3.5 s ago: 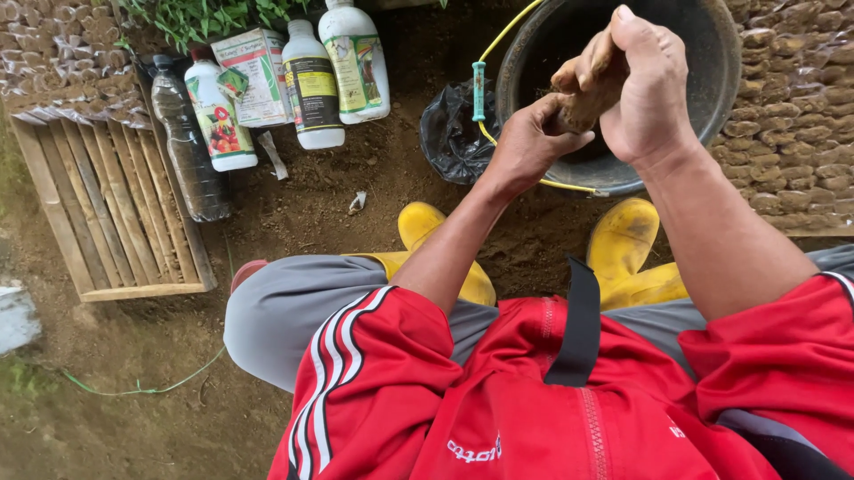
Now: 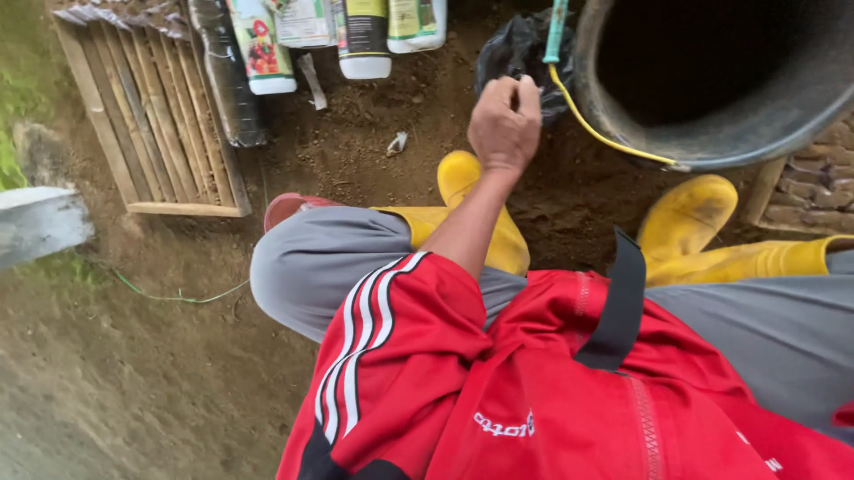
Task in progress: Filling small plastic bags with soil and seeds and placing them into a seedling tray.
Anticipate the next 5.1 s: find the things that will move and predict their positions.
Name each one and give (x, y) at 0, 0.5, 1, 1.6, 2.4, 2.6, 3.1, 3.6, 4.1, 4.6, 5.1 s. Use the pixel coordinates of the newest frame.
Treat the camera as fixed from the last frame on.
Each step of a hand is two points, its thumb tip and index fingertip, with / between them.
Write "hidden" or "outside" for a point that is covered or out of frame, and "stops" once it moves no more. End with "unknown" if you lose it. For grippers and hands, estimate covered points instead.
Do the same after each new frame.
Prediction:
small clear plastic bag: hidden hidden hidden (697, 50) (727, 34) (724, 36) (728, 40) (751, 22) (721, 35) (668, 36) (616, 32)
left hand: (531, 82)/(530, 105) (517, 83)/(517, 62) (525, 53)/(529, 54) (681, 39)/(688, 27) (683, 53)/(684, 63) (684, 57)/(682, 70) (684, 52)/(685, 60) (725, 67)/(775, 26) (732, 51)/(736, 44) (662, 81)/(674, 42) (596, 78)/(623, 35)

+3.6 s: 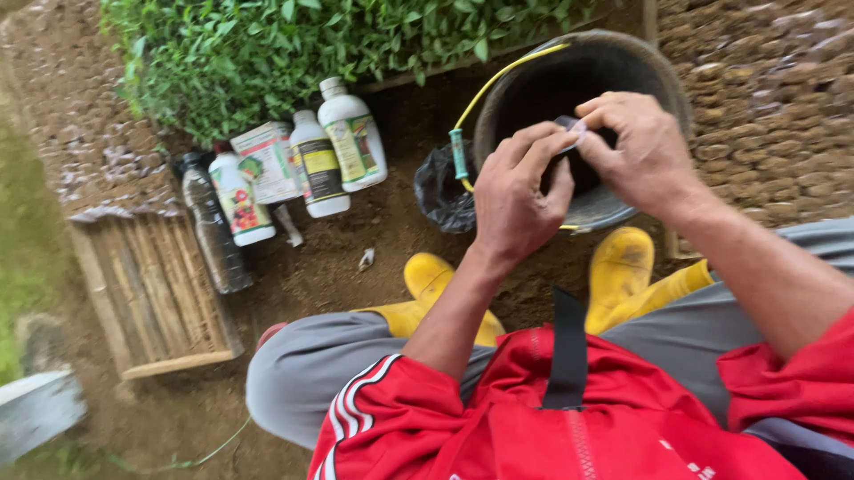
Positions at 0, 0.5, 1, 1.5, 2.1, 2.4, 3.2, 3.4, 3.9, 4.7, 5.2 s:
small clear plastic bag: (570, 129) (559, 139) (526, 146) (494, 149) (497, 149) (503, 153) (540, 154) (543, 152) (544, 148) (542, 131) (543, 144)
left hand: (561, 160)/(574, 133) (564, 149)/(566, 144) (534, 174)/(532, 148) (491, 180)/(500, 150) (494, 183)/(500, 153) (500, 188)/(508, 159) (525, 175)/(544, 162) (532, 171)/(551, 151) (533, 166)/(547, 150) (530, 151)/(533, 117) (558, 174)/(550, 128)
right hand: (580, 135)/(581, 131) (572, 144)/(571, 142) (595, 126)/(586, 113) (522, 158)/(538, 155) (519, 180)/(533, 182) (517, 187)/(532, 192) (593, 54)/(579, 83) (577, 64)/(567, 102) (557, 99)/(541, 119) (538, 149)/(531, 131) (540, 160)/(525, 141)

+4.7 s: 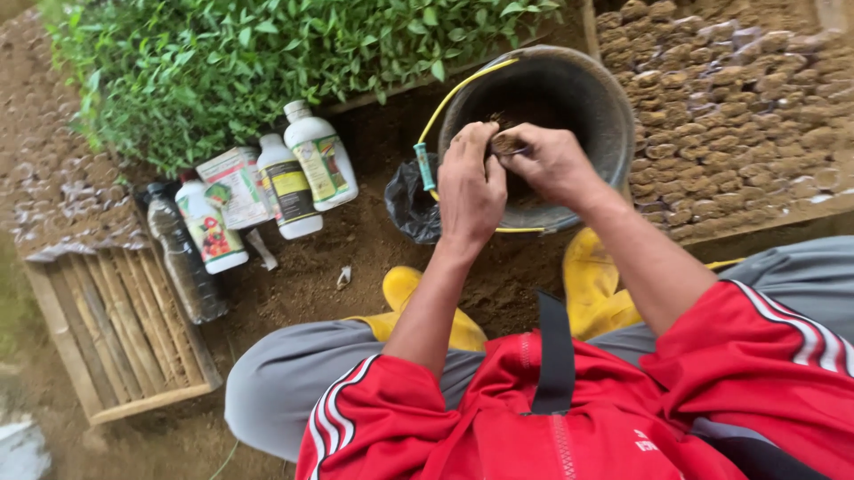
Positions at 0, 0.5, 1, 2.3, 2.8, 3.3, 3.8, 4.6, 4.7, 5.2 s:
small clear plastic bag: (504, 143) (506, 155) (503, 159) (499, 156) (479, 163) (479, 167) (488, 168) (499, 161) stops
left hand: (495, 162)/(495, 130) (524, 182)/(512, 140) (522, 172)/(513, 146) (519, 163)/(512, 157) (506, 170)/(492, 156) (504, 174)/(492, 158) (513, 174)/(502, 161) (514, 166)/(513, 148) (503, 162)/(509, 147) (513, 182)/(509, 148)
right hand: (503, 160)/(494, 143) (505, 170)/(489, 153) (557, 143)/(503, 145) (538, 130)/(499, 134) (522, 181)/(544, 177) (493, 179)/(506, 190) (528, 108)/(530, 128) (550, 80)/(559, 113) (550, 81)/(559, 113) (534, 112)/(539, 141)

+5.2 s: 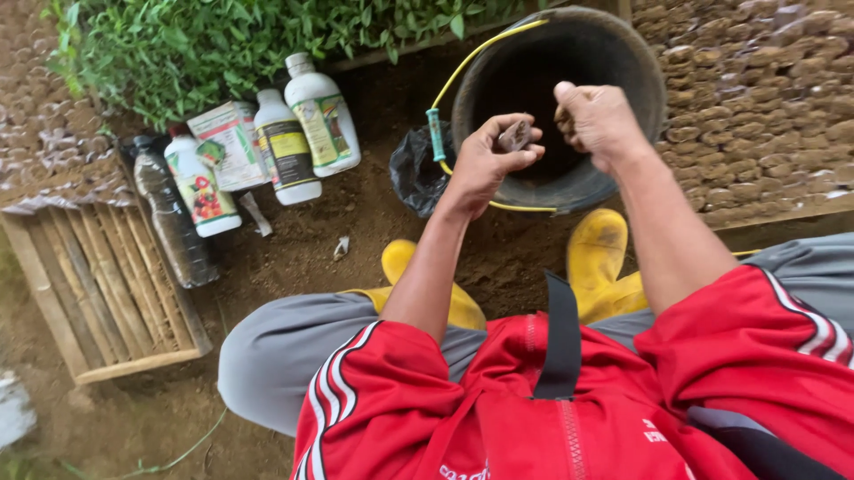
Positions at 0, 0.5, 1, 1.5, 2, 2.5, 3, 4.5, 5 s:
small clear plastic bag: (515, 136) (513, 137) (516, 143) (529, 144) (530, 139) (493, 125) (493, 130) (528, 129) (533, 120)
left hand: (532, 159)/(530, 122) (543, 151)/(529, 126) (545, 162)/(533, 125) (557, 176)/(551, 140) (561, 165)/(554, 138) (520, 142)/(513, 124) (519, 145)/(510, 120) (552, 153)/(542, 122) (556, 147)/(543, 106)
right hand: (559, 84)/(561, 117) (580, 110)/(549, 97) (546, 132)/(526, 132) (547, 133)/(548, 144) (581, 117)/(554, 146) (518, 143)/(526, 121) (496, 156)/(506, 160) (574, 28)/(567, 76) (555, 76)/(525, 94)

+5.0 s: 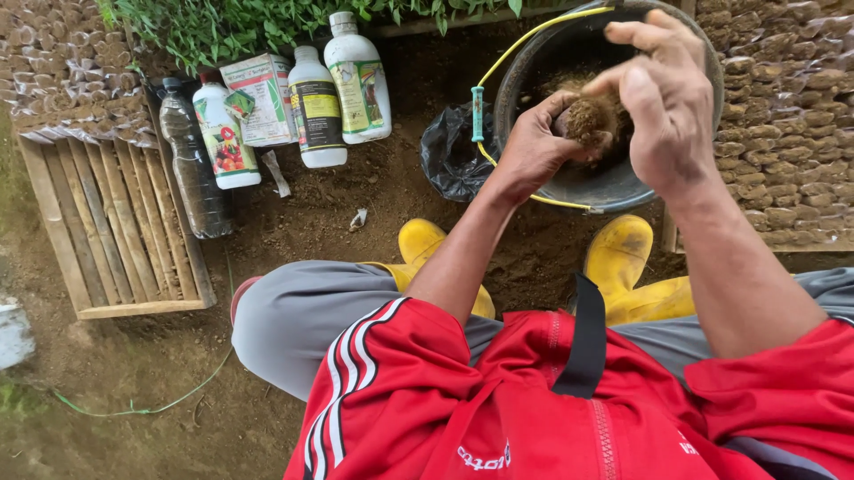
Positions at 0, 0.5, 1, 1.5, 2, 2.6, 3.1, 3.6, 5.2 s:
small clear plastic bag: (584, 120) (574, 122) (571, 132) (608, 98) outside outside (781, 7) outside hidden
left hand: (605, 151)/(598, 107) (603, 150)/(594, 105) (568, 166)/(585, 80) (556, 161)/(559, 99) (590, 167)/(584, 131) (589, 165)/(581, 135) (588, 162)/(582, 133) (586, 163)/(582, 132) (476, 111)/(467, 86)
right hand: (630, 76)/(590, 91) (625, 106)/(612, 73) (573, 155)/(580, 117) (606, 124)/(614, 85) outside (801, 16)/outside (791, 27)/outside (823, 9)/outside unknown

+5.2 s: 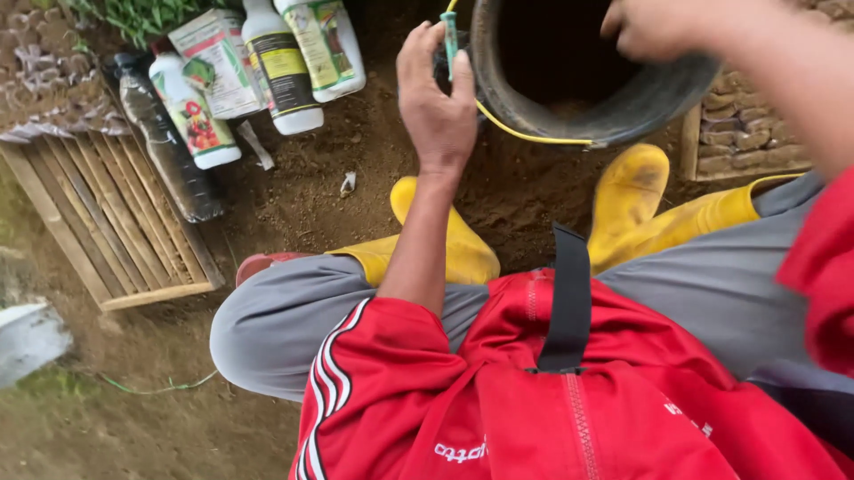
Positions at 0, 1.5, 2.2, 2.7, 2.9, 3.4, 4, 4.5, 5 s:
small clear plastic bag: hidden (452, 84) (568, 42) (561, 43) (554, 36) (561, 45) (570, 32) (562, 27) (517, 26)
left hand: (458, 57)/(444, 29) (453, 95)/(451, 97) (538, 72)/(542, 66) (544, 47)/(544, 50) (541, 39)/(541, 43) (543, 46)/(560, 32) (546, 43)/(563, 11) (556, 58)/(559, 10) (516, 60)/(515, 11)

